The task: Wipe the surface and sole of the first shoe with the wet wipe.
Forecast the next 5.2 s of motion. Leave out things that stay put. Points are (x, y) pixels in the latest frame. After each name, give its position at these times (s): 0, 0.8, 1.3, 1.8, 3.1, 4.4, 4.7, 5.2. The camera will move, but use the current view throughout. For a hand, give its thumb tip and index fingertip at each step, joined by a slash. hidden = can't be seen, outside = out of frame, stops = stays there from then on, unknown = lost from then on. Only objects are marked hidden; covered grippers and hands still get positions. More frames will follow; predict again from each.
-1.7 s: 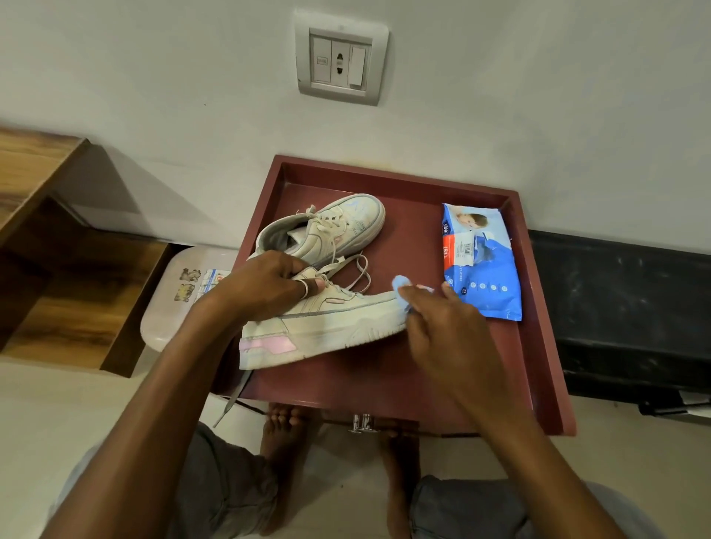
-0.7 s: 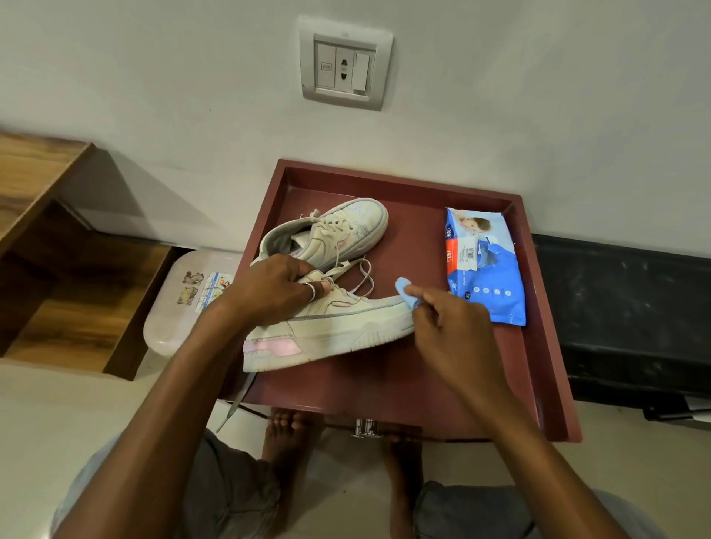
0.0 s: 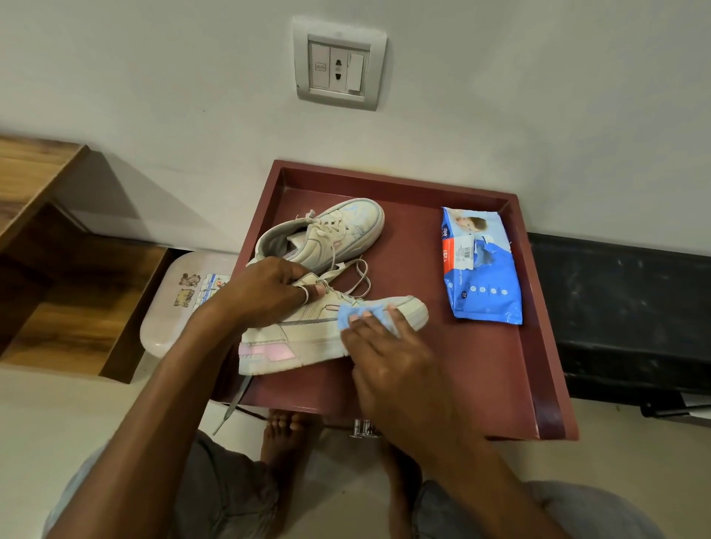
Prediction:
white sneaker with pink heel patch: (322, 326) (326, 324) (325, 325) (328, 316) (329, 315) (323, 318) (322, 320) (309, 316)
light blue wet wipe: (360, 318) (408, 292) (371, 311) (305, 351) (277, 360) (324, 342) (308, 353) (336, 328)
left hand: (327, 286)/(323, 300) (331, 280)/(326, 296) (332, 281)/(312, 303) (330, 278)/(294, 302) (327, 274)/(306, 290) (330, 276)/(295, 301) (316, 292)/(295, 311) (307, 267)/(288, 303)
right hand: (368, 351)/(350, 323) (419, 316)/(409, 294) (403, 314)/(382, 290) (334, 376)/(314, 349) (282, 402)/(271, 372) (334, 374)/(325, 338) (335, 375)/(315, 348) (359, 350)/(335, 313)

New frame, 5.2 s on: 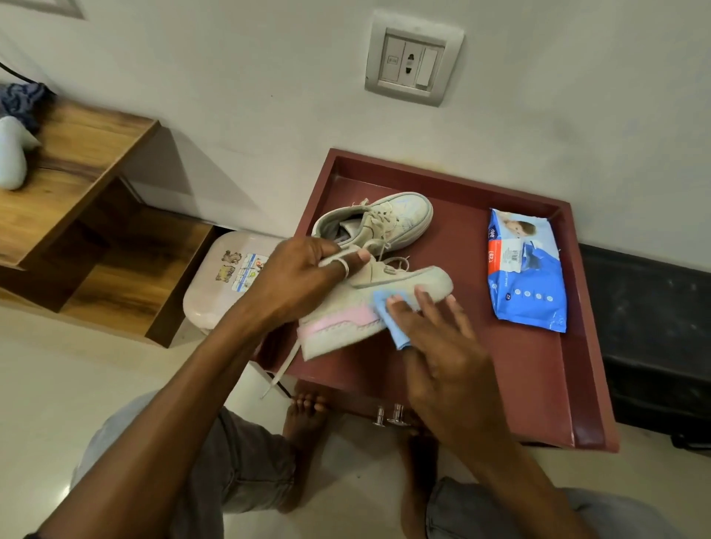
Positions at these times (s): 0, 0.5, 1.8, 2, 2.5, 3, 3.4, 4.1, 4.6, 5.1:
white sneaker with pink heel patch: (364, 299) (389, 283) (381, 305) (372, 303) (368, 320) stops
light blue wet wipe: (392, 312) (389, 309) (460, 289) (387, 314) (426, 310) (444, 306) (468, 315) (446, 303) (403, 308) (409, 307)
left hand: (369, 252)/(344, 284) (393, 243)/(377, 265) (389, 274)/(369, 293) (386, 279)/(364, 298) (367, 297)/(366, 298) (368, 299)/(364, 313) (377, 296)/(366, 302) (375, 298)/(361, 303) (381, 293)/(357, 306) (382, 292)/(357, 303)
right hand: (413, 336)/(392, 298) (407, 335)/(389, 303) (466, 314)/(460, 283) (384, 354)/(373, 317) (420, 347)/(410, 310) (437, 338)/(428, 302) (474, 323)/(468, 298) (438, 339)/(424, 309) (399, 350)/(382, 321) (413, 343)/(397, 316)

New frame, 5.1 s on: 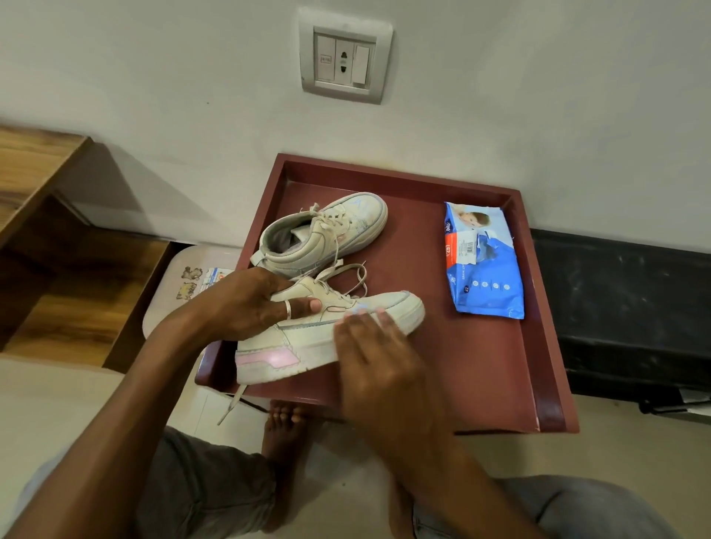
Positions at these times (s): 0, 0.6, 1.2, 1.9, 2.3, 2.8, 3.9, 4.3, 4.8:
white sneaker with pink heel patch: (320, 329) (320, 328) (320, 327) (330, 348) (328, 351) (338, 359) stops
light blue wet wipe: (360, 311) (357, 312) (389, 314) (386, 325) (386, 320) (417, 359) (397, 324) (419, 367) (413, 336)
left hand: (328, 300)/(307, 312) (325, 298)/(299, 313) (321, 301)/(302, 311) (323, 354)/(286, 336) (328, 361)/(294, 346) (336, 370)/(319, 345) (336, 352)/(320, 341) (336, 350)/(323, 338) (336, 353)/(334, 332)
right hand: (365, 348)/(350, 322) (369, 346)/(353, 319) (403, 322)/(391, 296) (409, 341)/(391, 322) (405, 341)/(385, 329) (414, 356)/(409, 371) (406, 323)/(396, 328) (428, 350)/(429, 384) (423, 338)/(427, 361)

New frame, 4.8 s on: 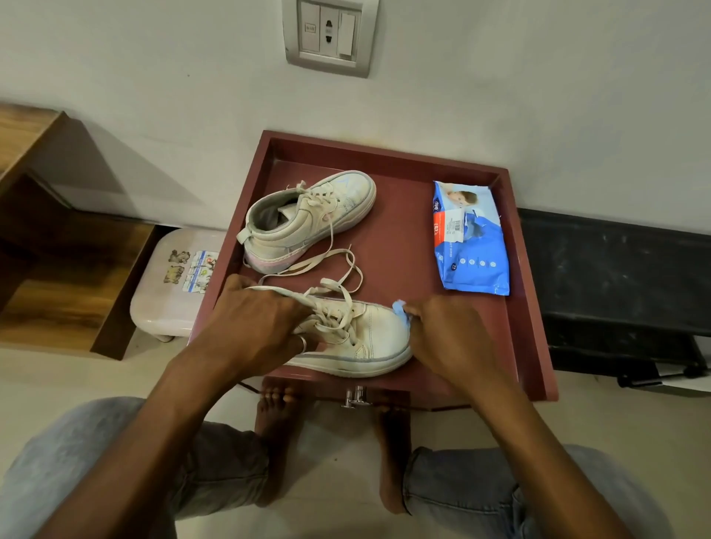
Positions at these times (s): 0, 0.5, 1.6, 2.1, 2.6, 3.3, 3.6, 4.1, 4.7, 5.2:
white sneaker with pink heel patch: (330, 331) (331, 330) (327, 330) (327, 328) (326, 329) (327, 327) (327, 326) (328, 327) (328, 322) (333, 315)
light blue wet wipe: (401, 311) (402, 342) (372, 306) (386, 317) (382, 309) (379, 333) (368, 317) (423, 330) (398, 336) (413, 297)
left hand: (324, 328)/(323, 308) (322, 329)/(318, 305) (324, 327)/(319, 306) (322, 325)/(321, 303) (325, 325)/(324, 298) (328, 323)/(318, 305) (328, 322)/(318, 304) (318, 343)/(312, 325) (316, 325)/(316, 313) (340, 272)/(322, 292)
right hand: (411, 313)/(415, 335) (414, 336)/(418, 352) (388, 312)/(378, 309) (401, 329)/(385, 326) (397, 314)/(387, 315) (388, 331)/(382, 344) (372, 322)/(365, 333) (433, 320)/(416, 326) (411, 330)/(412, 347) (429, 291)/(420, 278)

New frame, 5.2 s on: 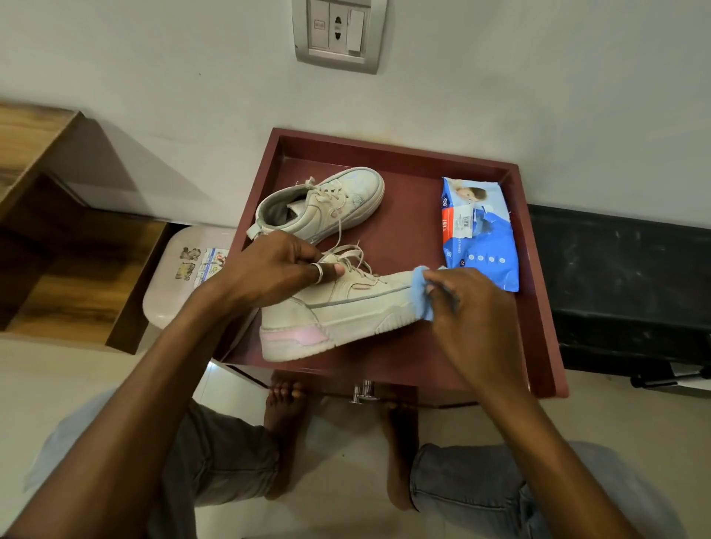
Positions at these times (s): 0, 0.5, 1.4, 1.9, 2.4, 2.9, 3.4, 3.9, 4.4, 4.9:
white sneaker with pink heel patch: (342, 309) (343, 304) (373, 267) (384, 266) (401, 273) (405, 271) (426, 269) (427, 256) (376, 283) (356, 295)
light blue wet wipe: (422, 292) (402, 294) (409, 247) (414, 218) (442, 226) (461, 240) (474, 257) (483, 268) (489, 277) (304, 306)
left hand: (349, 267)/(331, 287) (348, 255)/(331, 280) (400, 197)/(368, 237) (399, 173)/(388, 234) (431, 182)/(428, 237) (434, 181)/(400, 240) (380, 153)/(379, 201) (328, 322)/(325, 255) (311, 363)/(315, 276) (295, 352)/(291, 262)
right hand: (438, 286)/(429, 273) (414, 305)/(409, 280) (361, 317)/(411, 235) (388, 314)/(409, 222) (454, 250)/(448, 207) (455, 253)/(434, 245) (488, 254)/(477, 244) (545, 245)/(506, 222) (499, 242)/(469, 236) (289, 346)/(300, 295)

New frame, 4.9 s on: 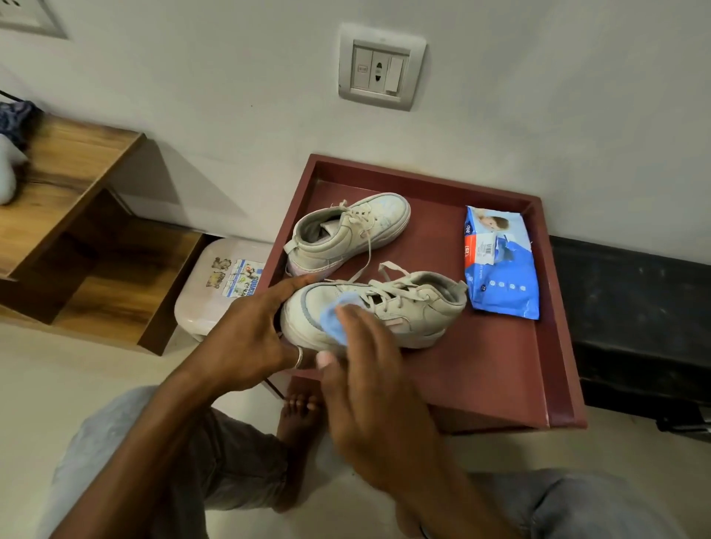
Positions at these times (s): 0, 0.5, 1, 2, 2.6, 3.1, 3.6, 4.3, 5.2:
white sneaker with pink heel patch: (383, 311) (380, 304) (388, 300) (387, 299) (385, 301) (355, 313) (363, 310) (354, 317) (368, 314)
light blue wet wipe: (339, 317) (322, 326) (317, 319) (309, 318) (309, 321) (371, 306) (414, 296) (388, 293) (415, 284)
left hand: (324, 360)/(327, 276) (317, 346)/(325, 282) (318, 334)/(322, 287) (303, 341)/(309, 320) (308, 346)/(310, 322) (318, 358)/(324, 312) (316, 355)/(323, 317) (337, 359)/(331, 314) (348, 349)/(342, 325)
right hand: (324, 352)/(334, 307) (291, 363)/(331, 305) (286, 340)/(330, 287) (285, 361)/(321, 288) (301, 372)/(331, 297) (361, 338)/(390, 284) (393, 325)/(430, 286) (347, 352)/(365, 298) (398, 319)/(404, 282)

